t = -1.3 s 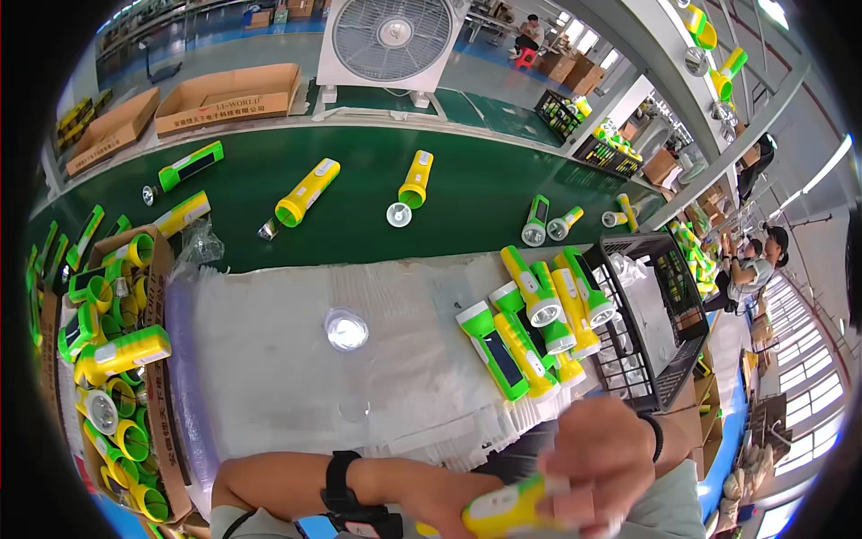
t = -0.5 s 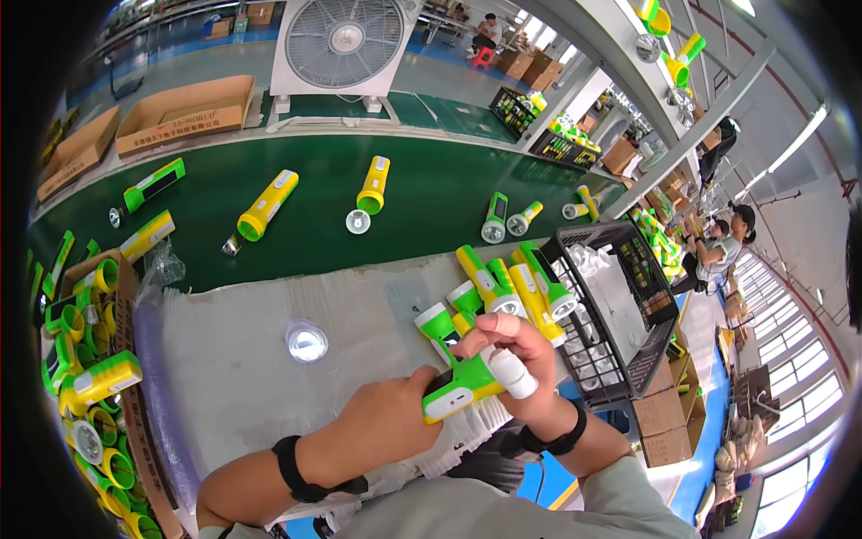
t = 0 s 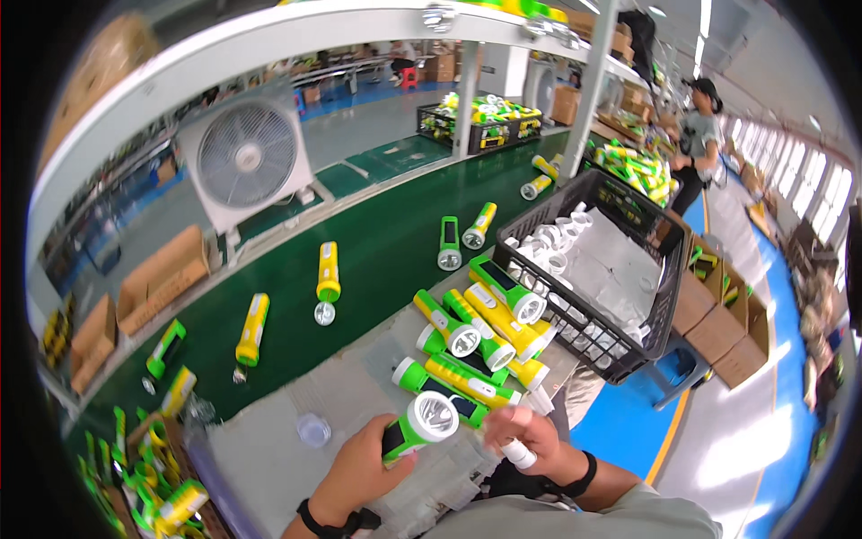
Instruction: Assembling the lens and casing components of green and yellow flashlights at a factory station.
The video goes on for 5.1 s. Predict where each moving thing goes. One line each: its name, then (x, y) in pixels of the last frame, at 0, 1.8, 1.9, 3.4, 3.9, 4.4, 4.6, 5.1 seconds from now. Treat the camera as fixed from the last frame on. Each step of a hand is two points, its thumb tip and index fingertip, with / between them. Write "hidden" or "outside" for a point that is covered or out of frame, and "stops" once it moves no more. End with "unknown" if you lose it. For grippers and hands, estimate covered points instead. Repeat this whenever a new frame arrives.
green and yellow flashlight: (415, 429) (432, 289) (432, 289) (432, 289) (432, 289) (414, 290) (415, 291) (412, 346)
green and yellow flashlight: (327, 272) (407, 443) (402, 438) (412, 467) hidden hidden hidden (416, 481)
green and yellow flashlight: (442, 391) (442, 391) (442, 391) (397, 355) (371, 376) (385, 360) stops
left hand: (418, 458)/(400, 424) (406, 477)/(398, 428) (395, 477)/(383, 429) (415, 463)/(421, 444) (431, 469)/(435, 452) (426, 468)/(431, 448) (424, 471)/(432, 452) (424, 476)/(430, 456)
right hand: (500, 443)/(496, 411) (426, 435)/(398, 405) (419, 436)/(391, 406) (444, 385)/(420, 351) (402, 349)/(388, 348) (428, 309)/(423, 289) (427, 306)/(426, 282) (461, 385)/(427, 326)

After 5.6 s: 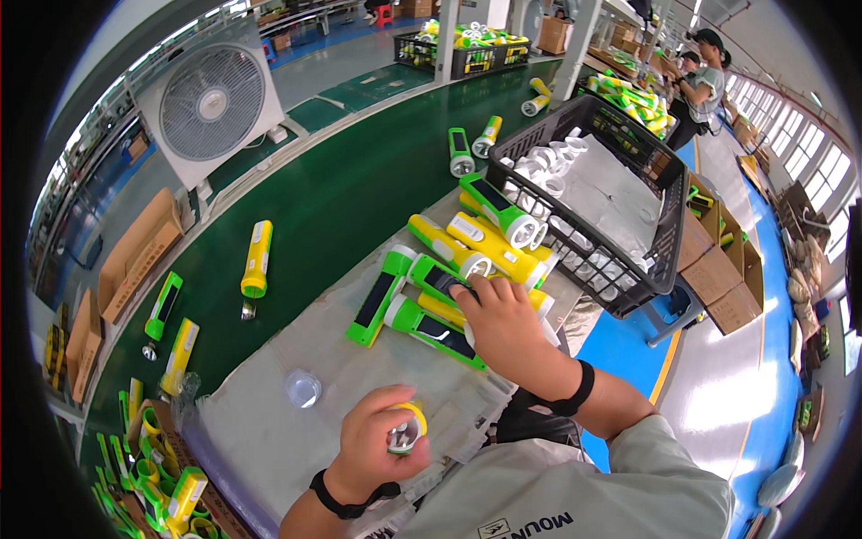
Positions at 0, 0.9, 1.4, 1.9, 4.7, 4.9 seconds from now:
green and yellow flashlight: (405, 429) (430, 432) (415, 412) (423, 431) (384, 396) (364, 410)
white plastic lens ring: hidden hidden hidden hidden (382, 352) (358, 406)
clear plastic lens: hidden hidden (411, 415) (422, 430) (386, 393) (380, 398)
left hand: (430, 435)/(408, 413) (455, 434)/(432, 408) (452, 432)/(413, 384) (455, 452)/(429, 407) (421, 414)/(368, 371) (419, 420)/(335, 367)
right hand: (483, 319)/(462, 286) (346, 385)/(348, 368) (419, 408)/(398, 375) (421, 424)/(381, 370) (421, 357)/(348, 337) (393, 384)/(332, 390)

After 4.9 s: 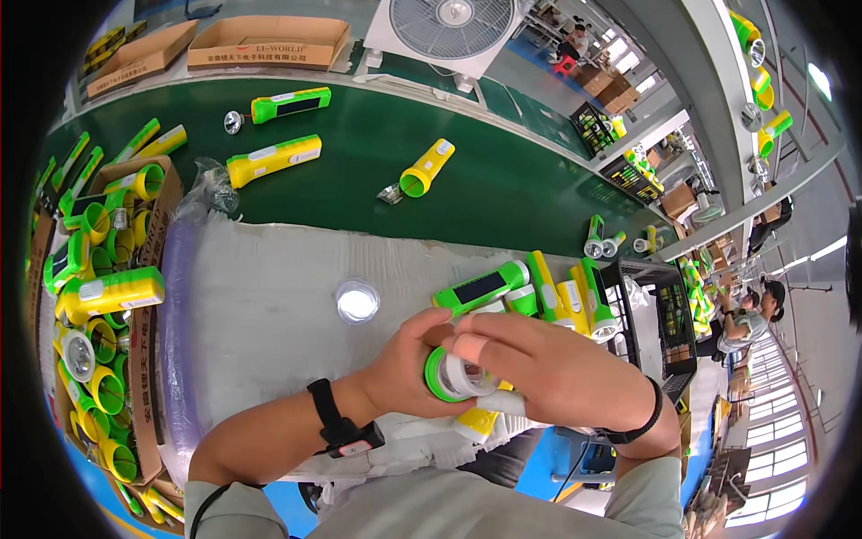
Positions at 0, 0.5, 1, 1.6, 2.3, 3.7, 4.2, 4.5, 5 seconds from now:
green and yellow flashlight: (451, 375) (456, 368) (495, 397) (494, 448) (465, 387) (444, 253) (500, 419) outside (122, 443)
green and yellow flashlight: (480, 419) (480, 419) (480, 419) (480, 419) (480, 419) (487, 377) (493, 337) (186, 536) hidden
white plastic lens ring: (467, 369) (464, 368) (522, 394) (532, 445) (490, 365) (473, 194) (521, 353) (147, 533) hidden
clear plastic lens: (465, 372) (496, 383) (528, 394) (510, 379) (492, 363) hidden hidden hidden hidden
left hand: (472, 412)/(455, 317) (471, 394)/(460, 300) (498, 424)/(506, 369) (497, 482)/(517, 437) (498, 411)/(480, 361) (462, 245)/(446, 252) (530, 430)/(502, 357) outside/(171, 503) (106, 439)/(115, 433)
right hand: (509, 371)/(466, 340) (471, 386)/(453, 333) (509, 414)/(503, 363) (512, 470)/(513, 420) (567, 413)/(571, 383) (460, 416)/(490, 361) (515, 419)/(527, 361) (543, 414)/(553, 376) (552, 400)/(551, 380)

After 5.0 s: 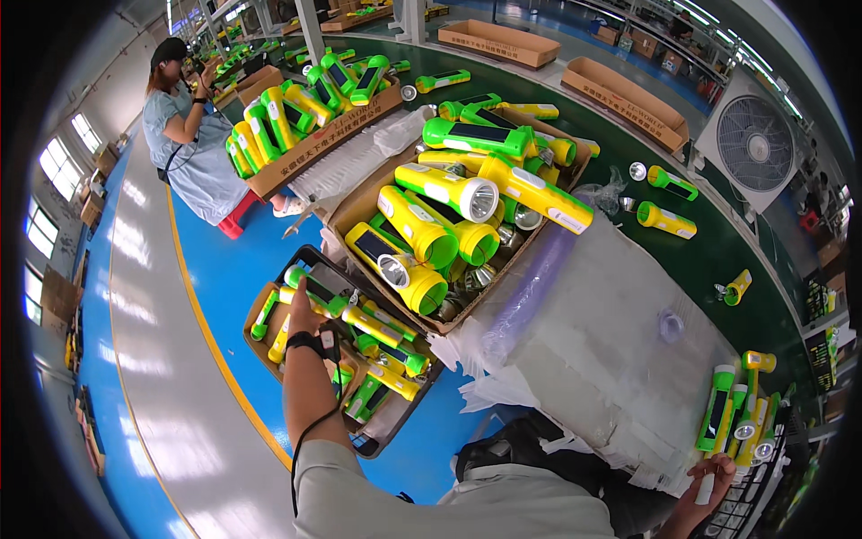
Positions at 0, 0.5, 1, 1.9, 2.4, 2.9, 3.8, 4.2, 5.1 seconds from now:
green and yellow flashlight: (715, 407) (715, 407) (715, 407) (700, 449) (362, 426) hidden hidden hidden hidden
green and yellow flashlight: (729, 418) (729, 418) (729, 418) (713, 424) (325, 413) (310, 278) hidden hidden hidden
green and yellow flashlight: (736, 468) (736, 468) (736, 468) (736, 468) hidden hidden (712, 505) (749, 454) (399, 472)
green and yellow flashlight: (749, 433) (749, 433) (749, 433) (749, 433) (749, 433) (749, 433) (749, 433) (751, 429) (425, 430)
left hand: (304, 275)/(313, 280) (351, 301)/(355, 297) (695, 424)/(692, 381) (703, 444)/(703, 420) (331, 415)/(329, 380) (321, 280)/(302, 280) (650, 486)/(664, 458) (719, 454)/(721, 443) (393, 475)/(439, 419)
right hand: (715, 473)/(724, 457) (721, 493)/(731, 485) (697, 453)/(725, 440) (679, 473)/(709, 445) (708, 455)/(731, 429) (713, 473)/(735, 449) (675, 531)/(702, 509) (734, 467)/(756, 456) (562, 501)/(581, 447)

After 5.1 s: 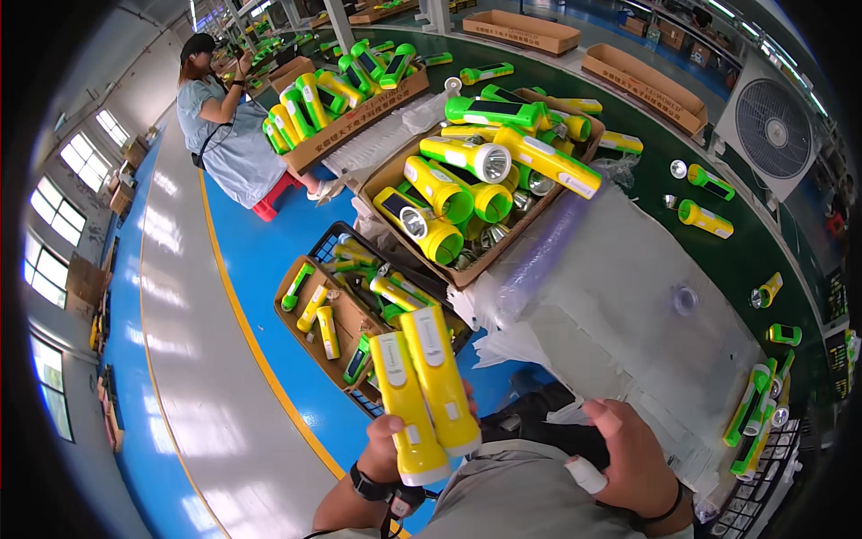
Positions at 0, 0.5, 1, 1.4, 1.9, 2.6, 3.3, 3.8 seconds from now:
green and yellow flashlight: (408, 407) (352, 266) hidden hidden hidden hidden hidden hidden
green and yellow flashlight: (442, 380) (359, 247) hidden hidden hidden hidden hidden hidden
green and yellow flashlight: (800, 396) (800, 396) (800, 396) (793, 365) (800, 361) (589, 430) (353, 281) hidden
left hand: (404, 416)/(457, 370) (360, 256)/(354, 258) unknown
right hand: (570, 466)/(593, 405) (691, 476)/(723, 428) (797, 415)/(806, 404) (773, 368)/(782, 370) (784, 370)/(796, 367) (613, 446)/(669, 355) (752, 473)/(767, 453) (709, 509)/(722, 501)

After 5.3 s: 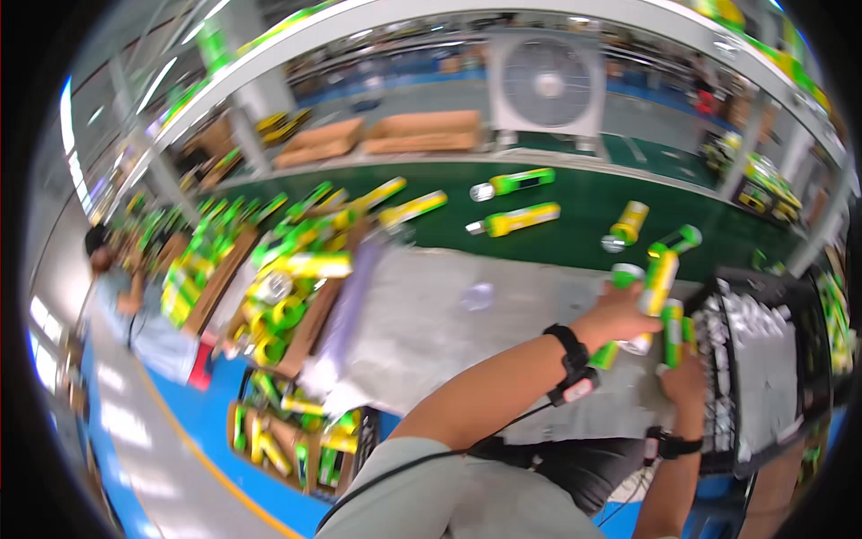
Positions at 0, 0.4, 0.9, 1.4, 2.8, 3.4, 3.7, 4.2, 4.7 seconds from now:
green and yellow flashlight: (613, 317) (286, 448) hidden hidden hidden hidden hidden hidden hidden
green and yellow flashlight: (653, 296) (247, 430) (275, 387) hidden hidden hidden hidden hidden hidden
pair of green and yellow flashlights: (677, 334) (701, 331) (730, 359) (673, 406) (268, 380) (271, 394) stops
shallow cardboard tray with flashlights: (272, 446) (272, 446) (272, 446) (272, 446) (272, 446) (279, 449) (285, 450) (274, 451) (246, 466)
left hand: (653, 326)/(636, 291) (252, 456)/(267, 419) (284, 385)/(279, 391) (290, 401)/(279, 388) (290, 390)/(264, 395) (287, 470)/(272, 480) (311, 491)/(312, 490) (289, 495)/(293, 494) (262, 516)/(264, 513)
right hand: (662, 372)/(686, 344) (700, 362)/(712, 334) (736, 389)/(741, 362) (678, 456)/(671, 417) (504, 506)/(514, 451) (514, 501)/(515, 453) (480, 497)/(475, 464) (495, 499)/(478, 473) (491, 502)/(475, 481)

